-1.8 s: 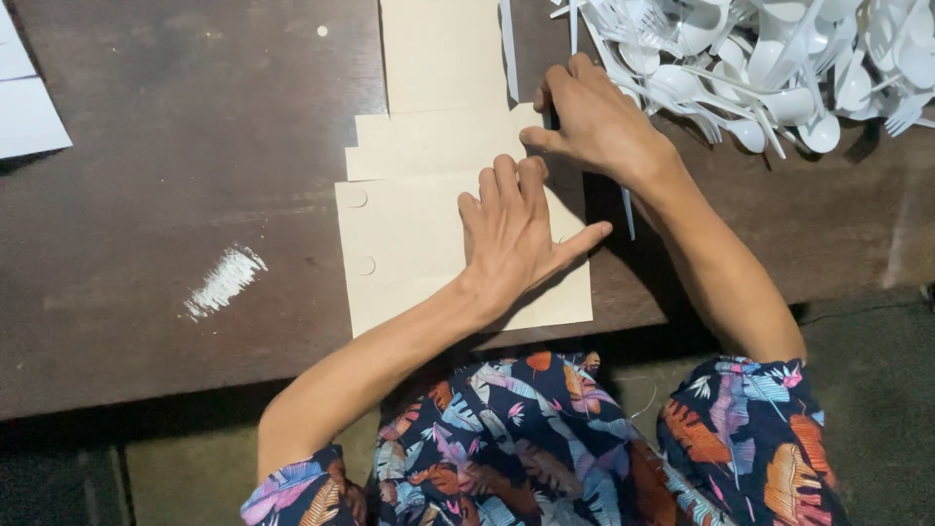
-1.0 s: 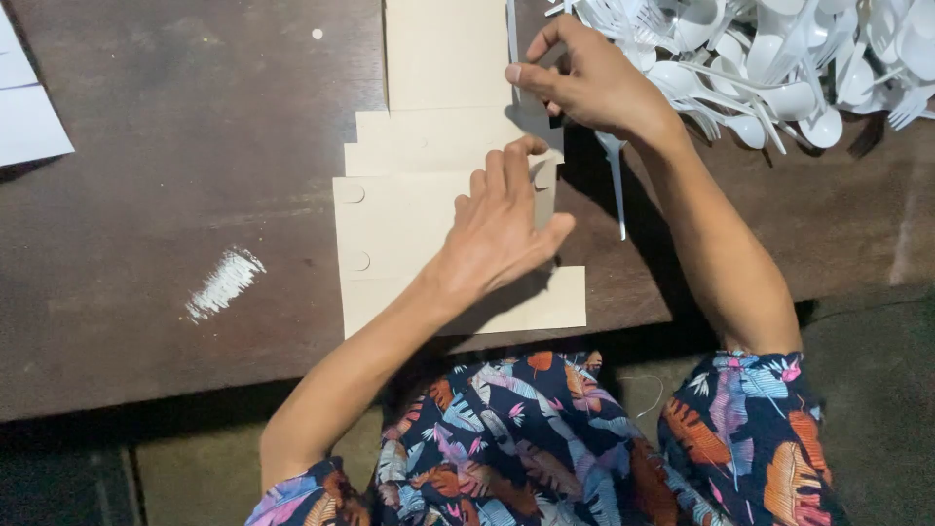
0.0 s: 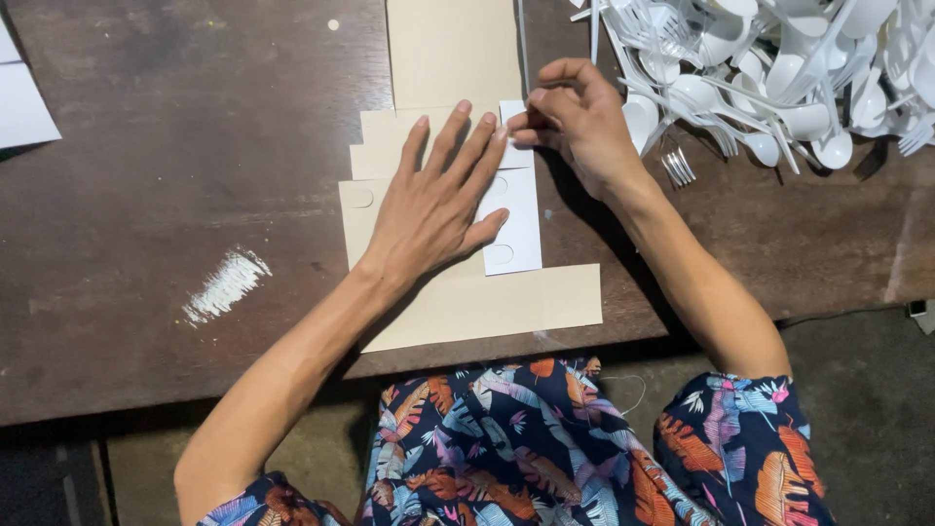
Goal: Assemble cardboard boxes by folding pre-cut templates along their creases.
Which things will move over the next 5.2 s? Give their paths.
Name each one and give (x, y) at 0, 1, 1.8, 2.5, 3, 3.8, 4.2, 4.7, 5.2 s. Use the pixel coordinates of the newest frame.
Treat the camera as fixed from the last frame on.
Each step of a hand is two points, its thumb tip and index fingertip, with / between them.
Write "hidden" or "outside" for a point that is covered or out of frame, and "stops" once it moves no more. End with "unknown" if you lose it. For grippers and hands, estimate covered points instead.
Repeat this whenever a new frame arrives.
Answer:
left hand: (508, 211)/(510, 131) (495, 185)/(503, 122) (509, 185)/(510, 110) (532, 229)/(518, 101) (527, 258)/(527, 122) (525, 260)/(531, 123) (528, 258)/(532, 122) (526, 259)/(530, 122) (528, 244)/(522, 97)
right hand: (535, 93)/(545, 77) (524, 219)/(551, 169) (524, 206)/(547, 120) (549, 249)/(564, 229) (545, 237)/(545, 228) (539, 286)/(541, 201) (524, 185)/(542, 117) (543, 301)/(544, 214) (572, 192)/(590, 108)

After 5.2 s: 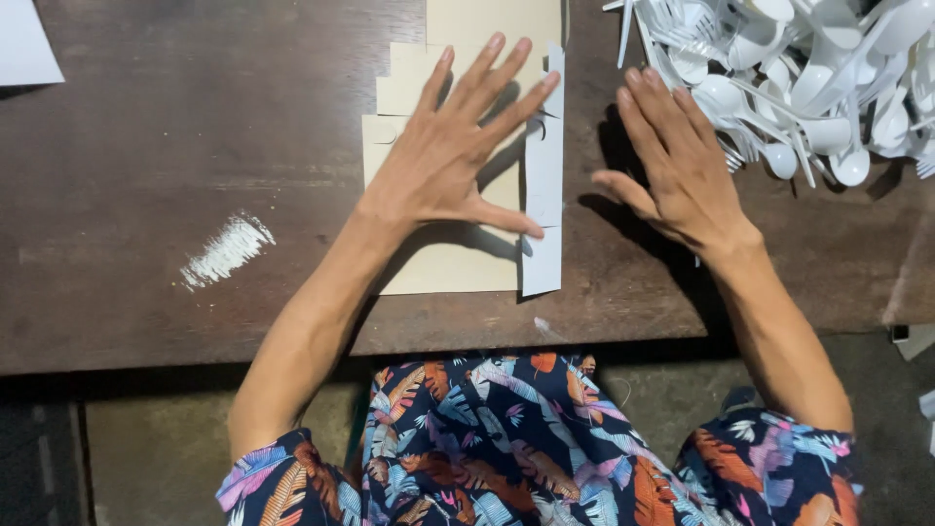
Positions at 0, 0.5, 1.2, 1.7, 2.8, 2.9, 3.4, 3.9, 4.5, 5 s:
cardboard box template: (470, 146) (460, 137) (465, 128) (467, 122) (492, 109) (494, 108) (504, 98) (505, 105) (514, 107) (515, 120)
left hand: (541, 230)/(549, 77) (389, 63)/(366, 94) (408, 82)/(368, 84) (388, 55)/(376, 67) (430, 125)/(462, 87) (438, 121)/(466, 87) (471, 127)/(465, 67) (474, 125)/(455, 55) (458, 43)/(405, 10) (465, 195)/(407, 54)
right hand: (588, 182)/(616, 95) (449, 153)/(473, 56) (449, 157)/(449, 78) (448, 157)/(448, 80) (475, 120)/(475, 49) (480, 120)/(467, 60) (493, 111)/(480, 65) (489, 109)/(479, 41) (474, 135)/(465, 61) (477, 129)/(466, 60)

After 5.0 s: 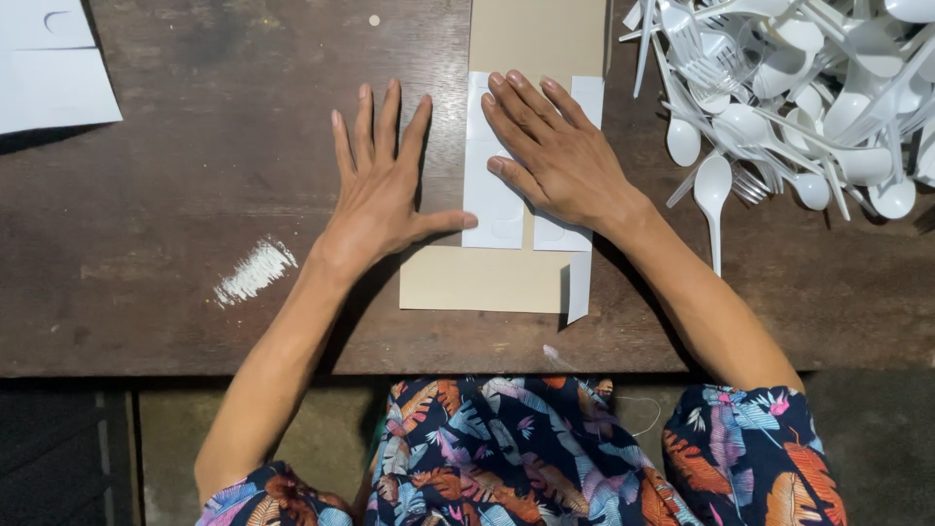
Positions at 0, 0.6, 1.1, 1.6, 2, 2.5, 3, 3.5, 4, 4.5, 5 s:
cardboard box template: (529, 155) (527, 158) (527, 165) (525, 171) (524, 179) (527, 187) (523, 164) (524, 165) (529, 170) stops
left hand: (478, 226)/(426, 94) (483, 92)/outside (484, 229)/(435, 100) (485, 166)/(430, 47) (459, 268)/(416, 222) (464, 278)/(486, 242) (484, 262)/(475, 214) (485, 244)/(471, 202) (481, 244)/(485, 182) (483, 229)/(473, 171) (484, 291)/(486, 162)
right hand: (492, 163)/(482, 98) (492, 160)/(481, 97) (492, 161)/(482, 100) (491, 159)/(482, 98) (490, 159)/(480, 99) (484, 158)/(485, 122) (503, 194)/(490, 169) (542, 254)/(523, 179) (499, 247)/(489, 180) stops

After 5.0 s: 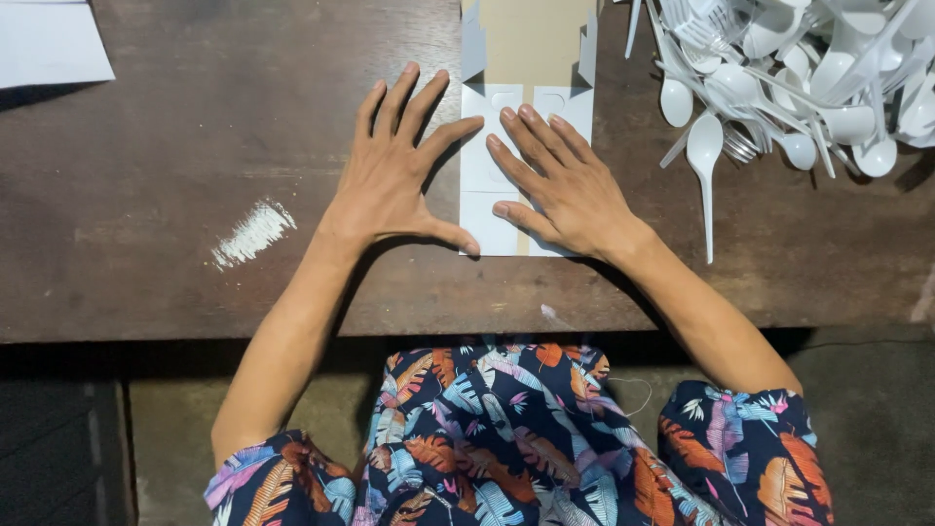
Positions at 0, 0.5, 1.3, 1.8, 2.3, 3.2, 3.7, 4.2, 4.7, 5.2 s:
cardboard box template: (527, 127) (529, 122) (545, 129) (543, 124) (539, 118) (501, 114) (495, 112) (498, 84) (509, 50) (515, 47)
left hand: (481, 247)/(482, 118) (481, 254)/(484, 118) (497, 290)/(533, 187) (510, 249)/(508, 160) (512, 210)/(469, 153) (555, 210)/(547, 201) (541, 211)/(511, 211) (588, 132)/(562, 151) (598, 125)/(592, 130) (588, 146)/(594, 123)
right hand: (497, 207)/(489, 136) (497, 210)/(489, 137) (575, 167)/(539, 142) (582, 168)/(601, 164) (628, 117)/(637, 109) (614, 132)/(642, 73) (593, 160)/(619, 94) (597, 152)/(619, 75) (596, 143)/(632, 73) (594, 147)/(632, 74)

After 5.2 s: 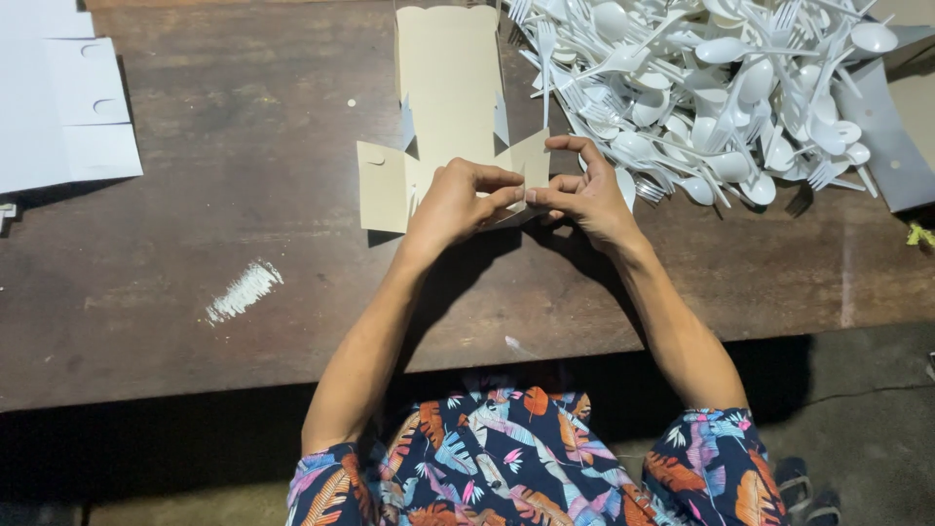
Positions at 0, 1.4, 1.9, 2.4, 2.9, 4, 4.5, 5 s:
cardboard box template: (454, 129) (458, 129) (460, 129) (458, 128) (462, 144) (477, 128) stops
left hand: (519, 193)/(523, 177) (524, 194)/(528, 184) (524, 189)/(528, 184) (522, 189)/(524, 187) (536, 217)/(528, 195) (412, 209)/(401, 166) (417, 196)/(401, 158) (426, 191)/(400, 158)
right hand: (528, 198)/(550, 143) (539, 190)/(556, 142) (544, 193)/(553, 143) (547, 193)/(547, 162) (544, 184)/(544, 158) (424, 186)/(433, 176) (432, 182)/(430, 173) (435, 187)/(424, 171)

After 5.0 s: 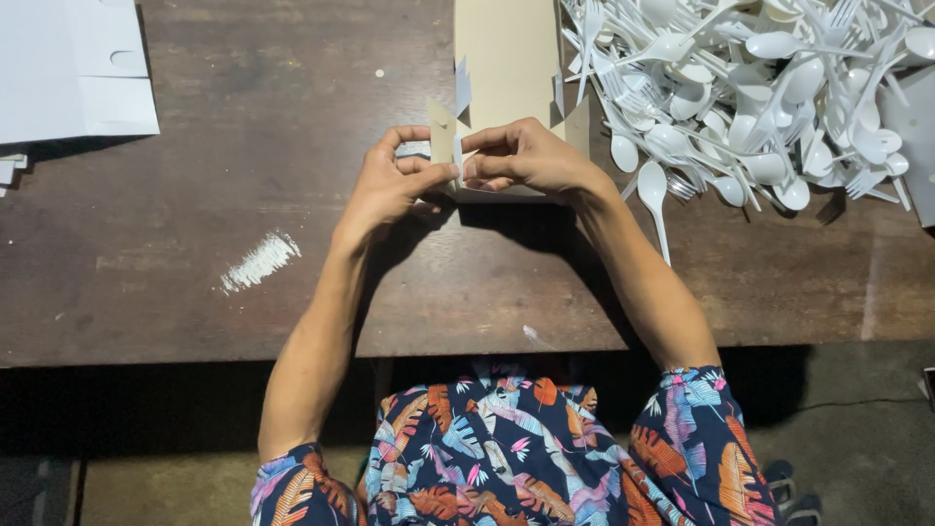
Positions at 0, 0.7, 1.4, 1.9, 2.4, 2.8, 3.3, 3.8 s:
cardboard box template: (508, 105) (510, 104) (513, 100) (511, 91) (510, 91) (504, 81) (503, 125) (511, 129)
left hand: (458, 172)/(431, 135) (467, 170)/(436, 134) (441, 68)/(424, 78) (471, 42)/(428, 42) (439, 49)/(443, 38) (435, 48)/(429, 18) (452, 101)/(404, 47) (541, 147)/(516, 165)
right hand: (467, 168)/(455, 150) (468, 173)/(456, 136) (547, 57)/(568, 54) (540, 43)/(577, 60) (577, 37)/(574, 42) (586, 41)/(581, 16) (564, 85)/(579, 101) (579, 110)/(584, 121)

